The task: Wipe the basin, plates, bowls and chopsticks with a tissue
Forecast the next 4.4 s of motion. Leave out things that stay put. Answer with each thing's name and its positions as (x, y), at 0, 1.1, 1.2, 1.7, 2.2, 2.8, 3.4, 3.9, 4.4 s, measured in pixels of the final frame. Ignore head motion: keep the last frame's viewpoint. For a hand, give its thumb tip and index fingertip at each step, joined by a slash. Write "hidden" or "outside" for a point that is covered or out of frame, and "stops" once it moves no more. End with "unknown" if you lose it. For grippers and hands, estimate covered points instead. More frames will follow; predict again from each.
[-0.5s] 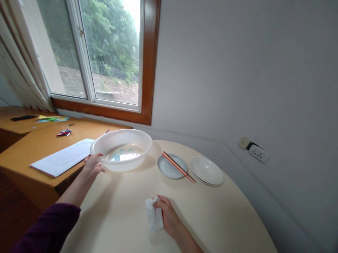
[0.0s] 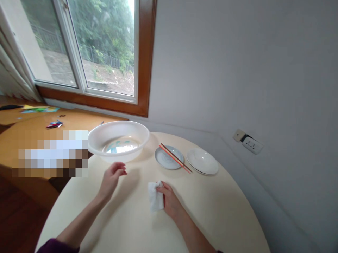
white tissue: (155, 195) (150, 185) (150, 185) (149, 187) (148, 190) (151, 190) (155, 192) stops
left hand: (124, 167)/(123, 166) (148, 175)/(144, 177) (148, 174)/(144, 177) (146, 176)/(143, 174) (145, 177)/(142, 176) (145, 180)/(147, 174) (153, 195)/(156, 182) (153, 194)/(157, 183) (153, 193)/(159, 182)
right hand: (155, 189)/(158, 187) (160, 180)/(162, 182) (161, 180)/(162, 182) (159, 183)/(160, 186) (158, 184)/(160, 189) (161, 182)/(167, 192) (162, 166)/(160, 164) (160, 159)/(166, 156) (160, 155)/(167, 154)

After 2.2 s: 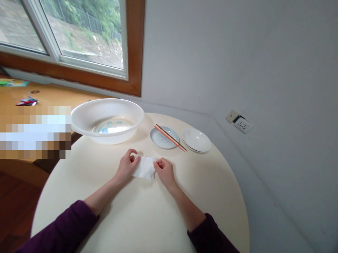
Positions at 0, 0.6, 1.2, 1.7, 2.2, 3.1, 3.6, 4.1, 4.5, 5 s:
white tissue: (145, 168) (148, 168) (151, 169) stops
red chopstick: (170, 138) (170, 138) (170, 138) (170, 138) (170, 138) (171, 138) (171, 138) (183, 158) (194, 177) (196, 176)
dark brown chopstick: (171, 137) (171, 137) (171, 137) (171, 137) (172, 137) (174, 138) (174, 138) (185, 154) (197, 174) (197, 173)
light wooden chopstick: (171, 138) (171, 138) (171, 138) (170, 138) (171, 138) (172, 137) (172, 138) (181, 155) (189, 173) (189, 172)
left hand: (141, 157)/(138, 155) (141, 160)/(143, 154) (149, 172)/(151, 161) (150, 171)/(153, 161) (149, 171)/(155, 161) unknown
right hand: (154, 163)/(156, 166) (157, 160)/(163, 169) (157, 146)/(156, 144) (155, 139)/(161, 137) (155, 136)/(162, 135) (159, 134)/(161, 135) (158, 135)/(161, 136) (169, 158)/(171, 151) (183, 179)/(182, 174) (186, 181)/(184, 174)

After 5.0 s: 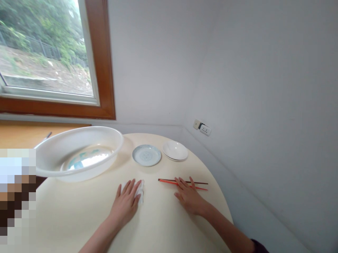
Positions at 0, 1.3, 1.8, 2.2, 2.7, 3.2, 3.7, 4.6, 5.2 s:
red chopstick: (183, 185) (181, 183) (181, 183) (181, 183) (181, 183) (181, 183) (181, 183) (181, 188) (185, 177)
dark brown chopstick: (183, 181) (179, 172) stops
right hand: (176, 192)/(173, 186) (185, 180)/(184, 184) (190, 172)/(184, 170) (183, 171)/(181, 171) (180, 183)/(180, 183) (180, 185)/(180, 184) (179, 185)/(178, 182) (179, 188)/(178, 187) (182, 173)/(182, 173)

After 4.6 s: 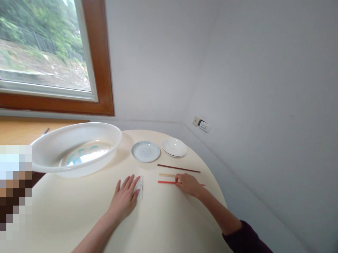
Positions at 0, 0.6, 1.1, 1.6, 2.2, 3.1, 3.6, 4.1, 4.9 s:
white tissue: (139, 187) (139, 187) (139, 187) (139, 187) (139, 187) (139, 187) (139, 187) (139, 187) (128, 186)
red chopstick: (180, 183) (184, 173) (187, 158) (188, 162) (194, 161) (182, 184) (179, 182) stops
dark brown chopstick: (179, 168) (179, 168) (179, 168) (179, 170) (180, 175) stops
left hand: (136, 189)/(139, 178) (136, 189)/(139, 177) (136, 189)/(139, 178) (136, 189)/(139, 178) (136, 189)/(139, 177) (136, 189)/(139, 177) (137, 189)/(139, 178) (134, 188)/(137, 176) (123, 184)/(121, 183)
right hand: (178, 183)/(177, 182) (181, 169)/(181, 169) (186, 157)/(185, 161) (188, 159)/(188, 165) (192, 160)/(192, 165) (175, 181)/(175, 185) (173, 181)/(171, 178) (175, 182)/(175, 181) (134, 184)/(133, 187)

